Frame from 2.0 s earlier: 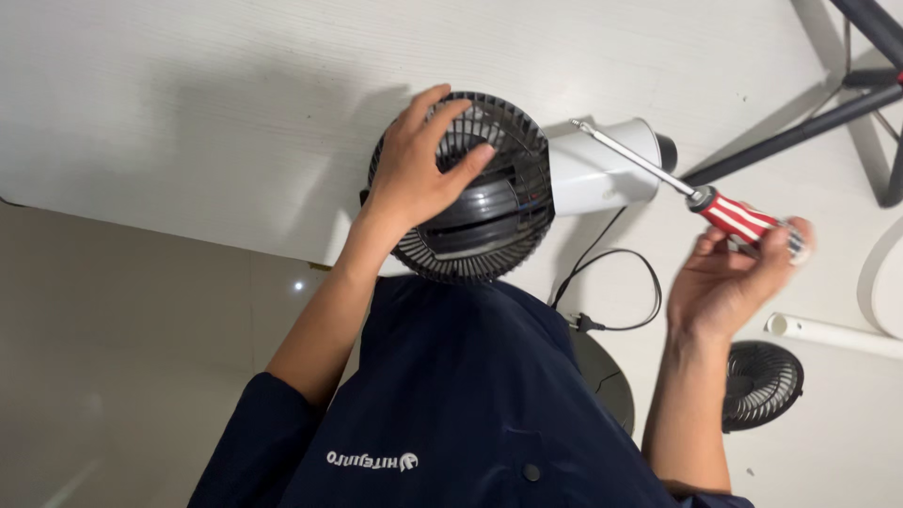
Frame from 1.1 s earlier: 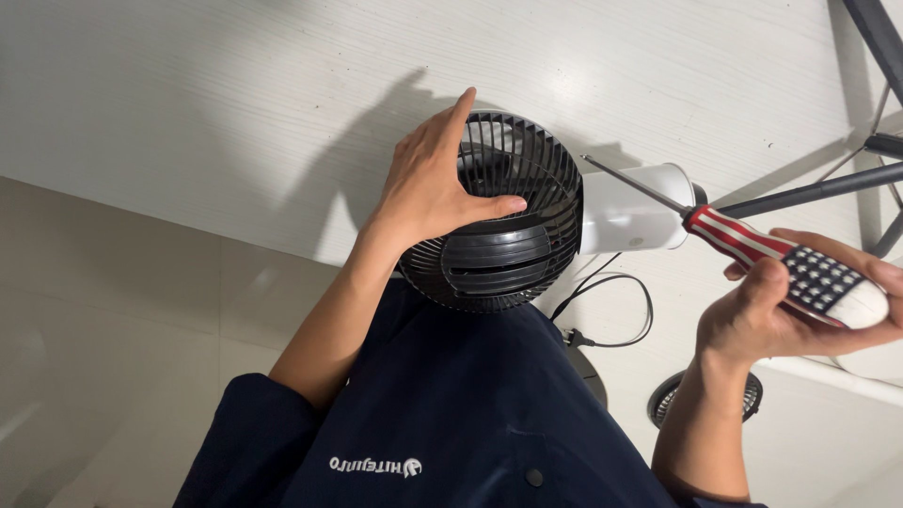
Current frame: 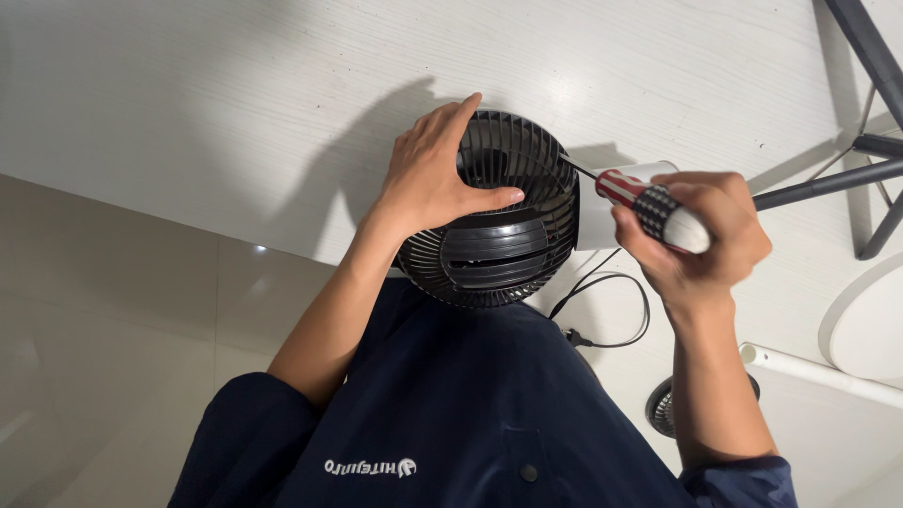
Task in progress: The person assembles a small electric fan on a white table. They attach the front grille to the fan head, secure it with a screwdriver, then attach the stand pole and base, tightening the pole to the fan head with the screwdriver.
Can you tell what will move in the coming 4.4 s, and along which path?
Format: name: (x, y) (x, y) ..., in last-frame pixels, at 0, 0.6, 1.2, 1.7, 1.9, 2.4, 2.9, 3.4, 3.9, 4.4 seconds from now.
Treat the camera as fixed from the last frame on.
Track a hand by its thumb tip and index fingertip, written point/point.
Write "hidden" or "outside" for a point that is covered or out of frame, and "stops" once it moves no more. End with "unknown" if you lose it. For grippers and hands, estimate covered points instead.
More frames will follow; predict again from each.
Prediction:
black and white fan head: (501, 207) (510, 197) (516, 171) (517, 162) (518, 166) (522, 160) (533, 147) (539, 153) (543, 158) (538, 172)
stars-and-stripes screwdriver: (625, 192) (613, 142) (638, 77) (623, 79) (637, 70) (641, 63) (657, 52) (658, 62) (651, 76) (642, 95)
left hand: (518, 207)/(471, 97) (546, 168)/(558, 91) (608, 114)/(624, 68) (612, 109)/(620, 80) (626, 105)/(632, 77) (626, 109)/(630, 77) (642, 92)/(650, 52) (645, 87)/(657, 66) (644, 87)/(650, 81) (619, 96)/(625, 99)
right hand: (613, 205)/(685, 186) (591, 151)/(643, 137) (624, 94)/(692, 78) (614, 93)/(661, 63) (610, 67)/(689, 81) (618, 57)/(686, 53) (636, 52)/(717, 42) (662, 55)/(699, 37) (657, 74)/(663, 39) (648, 94)/(663, 59)

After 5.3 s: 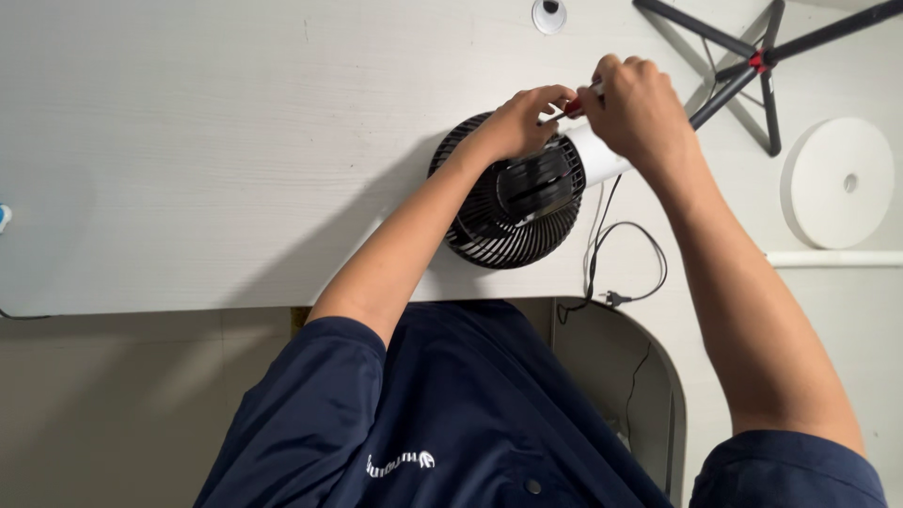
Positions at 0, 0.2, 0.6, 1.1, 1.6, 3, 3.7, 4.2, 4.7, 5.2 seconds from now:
black and white fan head: (518, 183) (523, 183) (518, 186) (516, 188) (515, 184) (499, 166) (500, 148) (509, 141) (517, 155) (515, 183)
stars-and-stripes screwdriver: (578, 106) (593, 107) (587, 114) (595, 122) (593, 122) (555, 136) (536, 124) (538, 112) stops
left hand: (557, 123)/(576, 100) (535, 121)/(562, 101) (534, 131)/(549, 128) (462, 185)/(446, 149) (447, 233)/(426, 190) (432, 258)/(409, 184) (443, 261)/(414, 174) (510, 207)/(491, 152) (510, 204)/(492, 153) (506, 194)/(490, 144)
right hand: (583, 91)/(606, 83) (603, 125)/(622, 83) (580, 117)/(624, 100) (607, 133)/(622, 103) (614, 137)/(622, 100) (564, 149)/(581, 131) (544, 142)/(554, 118) (540, 120)/(555, 104) (541, 115)/(561, 112) (548, 122)/(561, 104)

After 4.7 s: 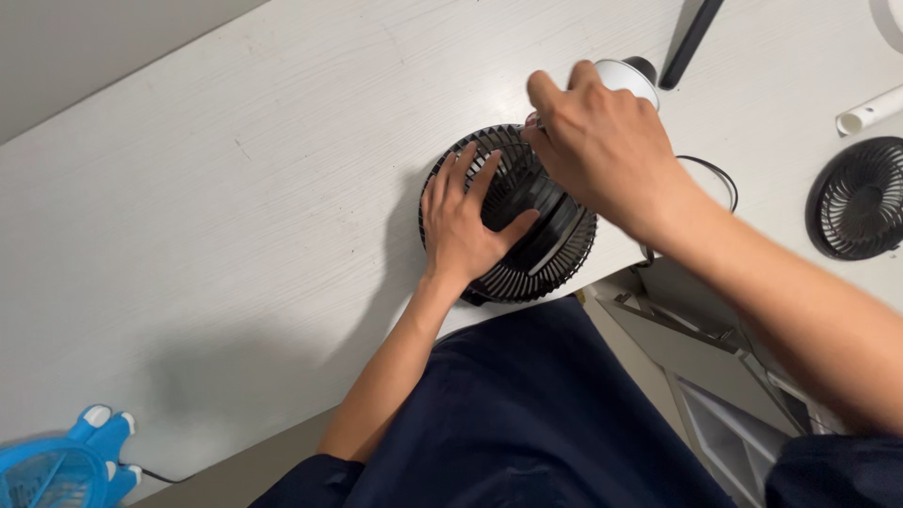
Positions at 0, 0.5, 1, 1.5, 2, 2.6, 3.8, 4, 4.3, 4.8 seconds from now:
black and white fan head: (522, 202) (531, 232) (540, 239) (522, 229) (511, 235) (572, 218) (572, 218) (528, 231) (519, 230) (488, 255)
stars-and-stripes screwdriver: (535, 127) (540, 115) (543, 99) (550, 86) (589, 80) (665, 258) (658, 190) (627, 210) (628, 200) (590, 202)
left hand: (537, 215)/(496, 156) (529, 203)/(490, 146) (534, 193)/(490, 133) (528, 186)/(488, 128) (515, 177)/(463, 116) (559, 278)/(566, 271) (530, 245)/(511, 230) (543, 222)/(517, 187) (541, 217)/(514, 182) (518, 227)/(488, 195)
right hand: (536, 122)/(561, 106) (549, 115)/(559, 88) (546, 100)/(566, 66) (545, 105)/(564, 53) (625, 87)/(613, 73) (716, 253)/(727, 227) (649, 187)/(720, 163) (631, 216)/(666, 192) (611, 198)/(644, 175) (578, 207)/(593, 177)

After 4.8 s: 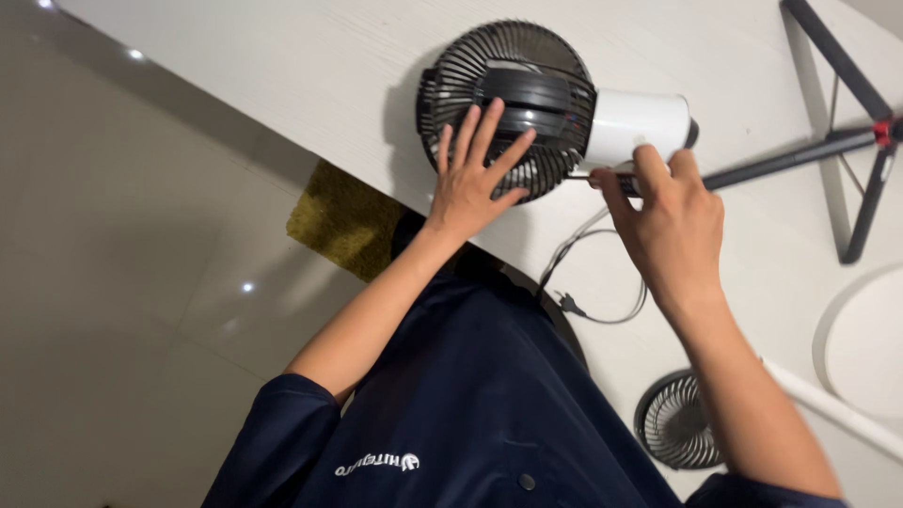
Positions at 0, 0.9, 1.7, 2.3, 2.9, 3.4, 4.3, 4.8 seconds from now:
black and white fan head: (531, 114) (522, 105) (534, 123) (534, 123) (534, 123) (534, 123) (570, 132) (590, 137)
stars-and-stripes screwdriver: (614, 182) (572, 161) (634, 229) (582, 244) (582, 235) (594, 244) (531, 159) (530, 152)
left hand: (524, 195)/(533, 137) (502, 195)/(520, 135) (477, 208)/(479, 188) (540, 258)/(548, 215) (568, 241)/(577, 234) (541, 239)/(542, 221) (509, 191)/(502, 126) (503, 188)/(496, 127)
right hand: (602, 178)/(633, 163) (581, 167)/(573, 137) (656, 237)/(684, 218) (586, 261)/(602, 247) (584, 259)/(600, 232) (603, 256)/(615, 232) (539, 177)/(547, 153) (532, 177)/(533, 147)

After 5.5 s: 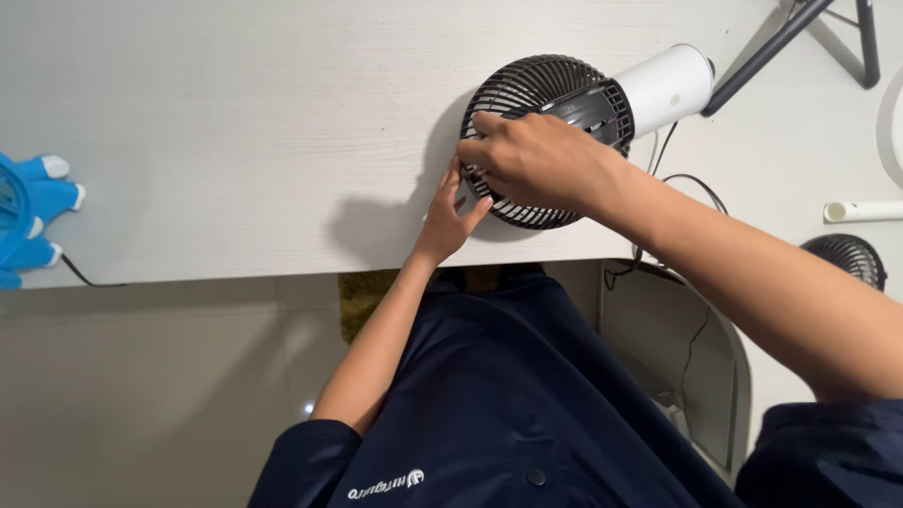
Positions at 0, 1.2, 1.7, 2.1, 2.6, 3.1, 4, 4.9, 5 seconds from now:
black and white fan head: (567, 131) (623, 156) stops
stars-and-stripes screwdriver: (480, 164) (682, 308) (786, 373) (797, 385) (802, 371) (829, 352) (884, 312) stops
round black front grille: (847, 265) (847, 265) (847, 265) (841, 305) (863, 311) (877, 284) (725, 247) (713, 238) (711, 237)
left hand: (490, 201)/(457, 153) (645, 275)/(647, 245) (755, 339)/(771, 324) (754, 312)/(780, 313) (788, 316)/(806, 314) (811, 258)/(841, 253) (682, 242)/(681, 230) (508, 206)/(482, 178) (500, 196)/(482, 175)
right hand: (484, 170)/(472, 154) (646, 332)/(629, 305) (741, 367)/(746, 365) (759, 378)/(762, 380) (767, 364)/(772, 374) (791, 341)/(820, 340) (791, 249)/(775, 237) (764, 152)/(789, 108) (747, 150)/(779, 93)

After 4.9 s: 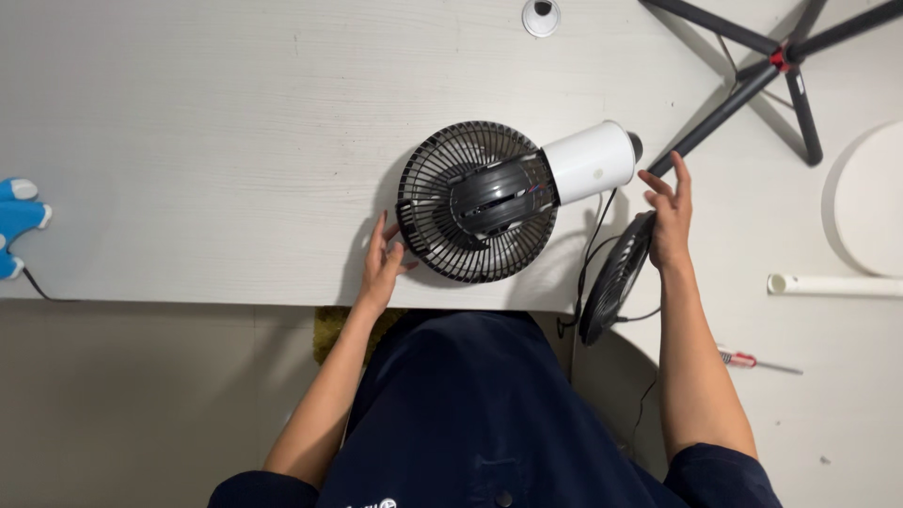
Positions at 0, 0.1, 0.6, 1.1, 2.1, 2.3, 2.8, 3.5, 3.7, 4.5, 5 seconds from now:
black and white fan head: (497, 195) (498, 198) (512, 186) (507, 183) (491, 152) (500, 142) (497, 138) (502, 135) (506, 143) (516, 145) (503, 138)
round black front grille: (618, 278) (615, 277) (647, 258) (653, 252) (648, 230) (655, 226) (652, 223) (658, 228) (649, 222) (587, 211) (545, 246)
left hand: (398, 238)/(384, 209) (392, 228)/(387, 207) (404, 204)/(403, 198) (393, 206)/(386, 179) (413, 180)/(403, 128) (414, 157)/(407, 116) (420, 122)/(406, 105) (422, 113)/(417, 138) (438, 105)/(422, 130) (453, 124)/(437, 92) (473, 236)/(479, 205)
right hand: (653, 196)/(675, 155) (637, 194)/(664, 140) (636, 169)/(646, 128) (631, 155)/(622, 141) (627, 151)/(611, 179) (621, 156)/(608, 192) (620, 152)/(614, 192) (671, 155)/(633, 176) (724, 174)/(666, 182) (675, 216)/(637, 217) (644, 251)/(606, 254)

